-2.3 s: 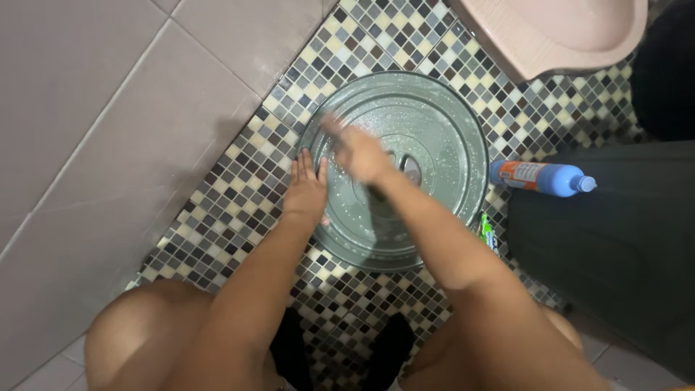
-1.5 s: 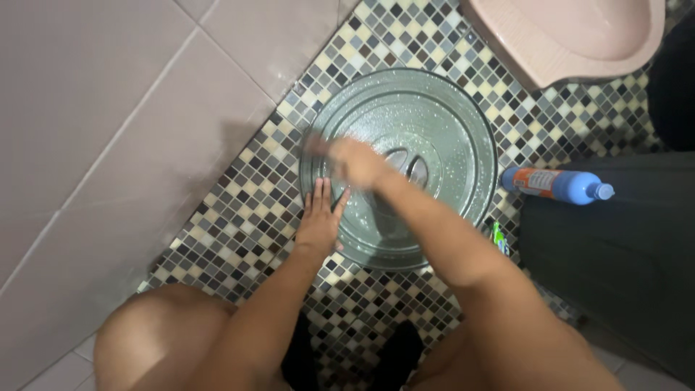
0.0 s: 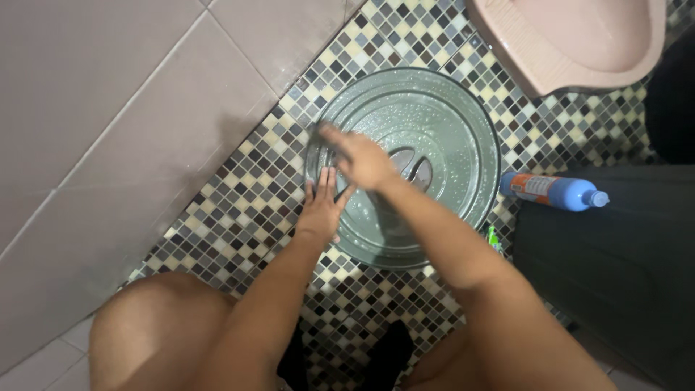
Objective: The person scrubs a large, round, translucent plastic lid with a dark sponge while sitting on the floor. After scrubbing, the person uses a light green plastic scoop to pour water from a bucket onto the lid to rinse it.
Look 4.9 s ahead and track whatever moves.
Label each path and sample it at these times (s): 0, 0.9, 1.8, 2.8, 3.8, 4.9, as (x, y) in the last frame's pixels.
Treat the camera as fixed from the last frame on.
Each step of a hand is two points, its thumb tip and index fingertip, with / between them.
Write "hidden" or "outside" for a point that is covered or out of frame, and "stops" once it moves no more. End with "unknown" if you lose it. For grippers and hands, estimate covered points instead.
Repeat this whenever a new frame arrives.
dark scrub brush: (330, 138) (411, 87) (383, 117) (352, 195) (404, 185) (404, 191)
large round gray-green plastic lid: (403, 167) (399, 169) (404, 174) (384, 139) stops
left hand: (335, 239)/(354, 181) (334, 230)/(325, 164) (338, 232)/(335, 163) (346, 214)/(315, 170) (350, 217)/(356, 148) (348, 217)/(353, 148)
right hand: (343, 159)/(323, 127) (402, 105)/(413, 67) (384, 136)/(382, 100) (357, 212)/(356, 183) (389, 193)/(416, 171) (397, 187)/(424, 168)

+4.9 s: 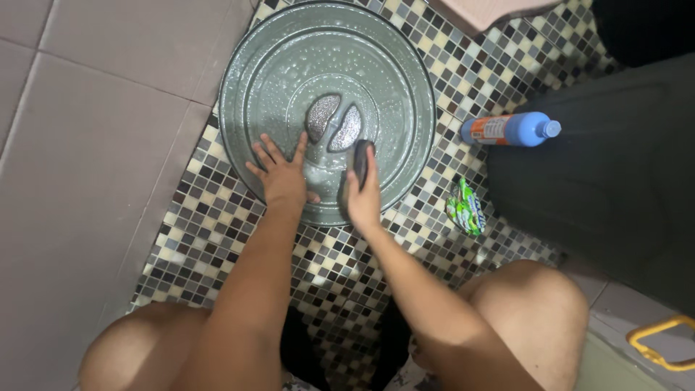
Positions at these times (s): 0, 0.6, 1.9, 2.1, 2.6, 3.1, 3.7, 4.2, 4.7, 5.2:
dark scrub brush: (363, 161) (380, 124) (333, 151) (368, 120) (327, 152) (325, 107) (339, 101) (313, 133) (312, 89) (301, 110)
left hand: (317, 201)/(302, 130) (317, 203)/(303, 133) (321, 203)/(307, 132) (320, 204)/(306, 134) (317, 202)/(304, 131) (316, 201)/(299, 131) (314, 203)/(299, 133) (315, 200)/(288, 130) (313, 201)/(284, 129) (315, 199)/(275, 130)
right hand: (355, 158)/(376, 133) (368, 135)/(391, 115) (339, 174)/(335, 142) (361, 139)/(374, 108) (334, 175)/(326, 145) (326, 126)/(318, 93) (336, 120)/(343, 83) (322, 155)/(309, 124) (319, 117)/(309, 94) (316, 130)/(295, 100)

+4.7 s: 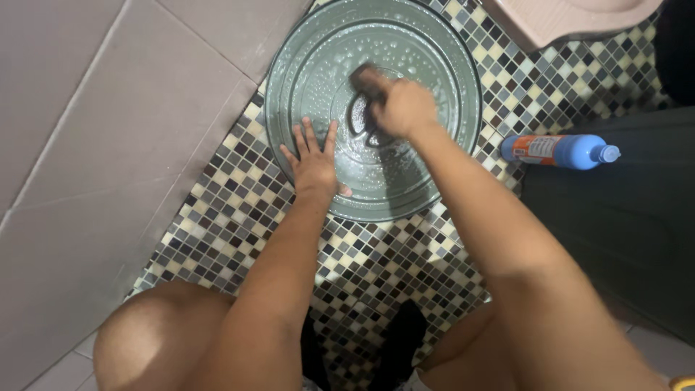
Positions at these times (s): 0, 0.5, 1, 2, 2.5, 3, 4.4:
dark scrub brush: (368, 83) (354, 103) (401, 82) (371, 141) (410, 90) (385, 112) (408, 92)
left hand: (348, 195)/(331, 119) (350, 194)/(323, 119) (353, 193)/(324, 116) (350, 180)/(327, 113) (354, 197)/(328, 123) stops
right hand: (370, 111)/(364, 88) (365, 125)/(350, 91) (390, 105)/(396, 70) (362, 153)/(384, 125) (391, 112)/(418, 83) (371, 140)/(397, 106) (396, 113)/(418, 78)

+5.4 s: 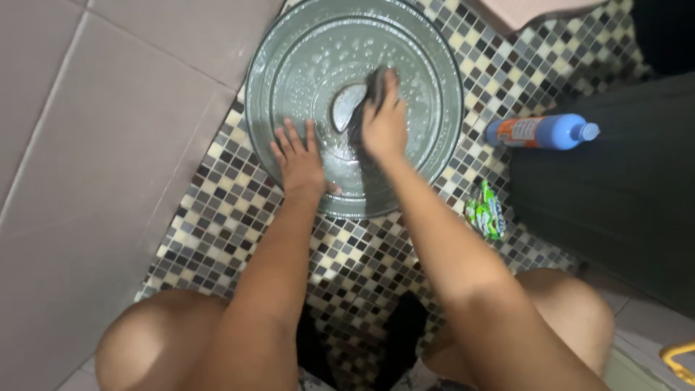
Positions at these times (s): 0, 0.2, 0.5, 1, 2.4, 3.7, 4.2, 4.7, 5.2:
dark scrub brush: (379, 88) (346, 137) (376, 70) (351, 103) (363, 131) (380, 98) (358, 100) (349, 78) (334, 109)
large round gray-green plastic lid: (354, 108) (352, 104) (353, 97) (359, 90) (364, 119) stops
left hand: (336, 191)/(304, 119) (327, 174)/(301, 109) (329, 177)/(302, 112) (333, 155)/(306, 82) (323, 182)/(322, 110) (325, 188)/(326, 117) (324, 187)/(316, 112) (322, 191)/(310, 112) (322, 191)/(309, 116)
right hand: (371, 104)/(392, 75) (336, 148)/(359, 117) (361, 86)/(386, 55) (338, 116)/(360, 87) (353, 149)/(372, 117) (369, 111)/(393, 79) (352, 131)/(347, 93) (350, 98)/(350, 76) (336, 132)/(333, 96)

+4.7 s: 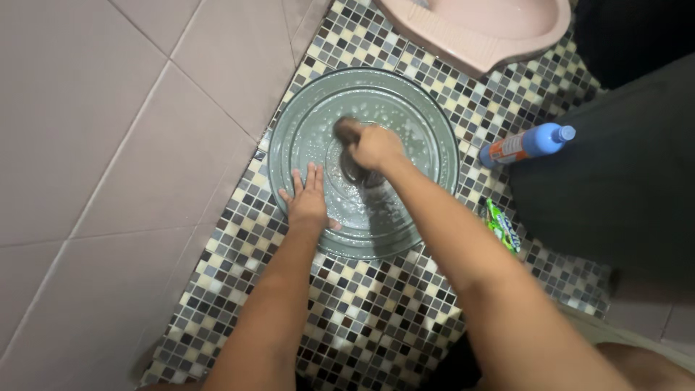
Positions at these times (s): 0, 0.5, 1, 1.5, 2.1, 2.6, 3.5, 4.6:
dark scrub brush: (347, 131) (338, 157) (358, 207) (368, 180) (395, 137) (407, 176) (414, 184) (342, 180)
right hand: (351, 147)/(348, 130) (342, 176)/(336, 147) (360, 228)/(356, 198) (365, 199)/(365, 168) (393, 151)/(394, 128) (403, 177)/(411, 154) (405, 198)/(418, 173) (343, 198)/(339, 171)

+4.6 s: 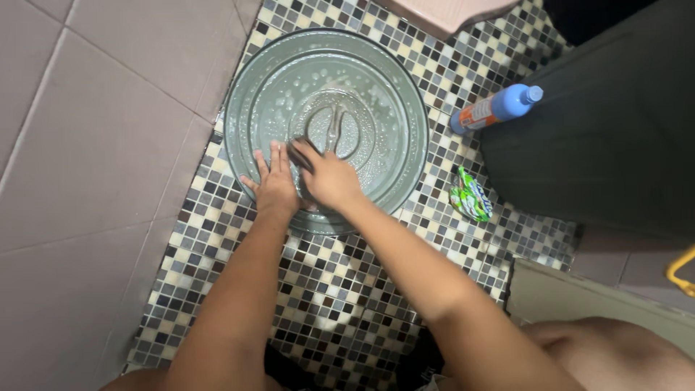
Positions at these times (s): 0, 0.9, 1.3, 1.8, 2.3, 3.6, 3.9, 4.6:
dark scrub brush: (303, 154) (356, 62) (301, 44) (352, 42) (420, 143) (371, 140) (374, 137) (319, 85)
left hand: (312, 211)/(280, 143) (315, 208)/(285, 140) (315, 207)/(288, 141) (317, 207)/(288, 141) (336, 208)/(293, 146) (303, 223)/(277, 151) stops
right hand: (305, 174)/(299, 145) (347, 75)/(363, 41) (298, 59)/(291, 27) (346, 57)/(352, 24) (408, 149)/(435, 127) (361, 148)/(381, 124) (365, 139)/(384, 114) (317, 104)/(330, 72)

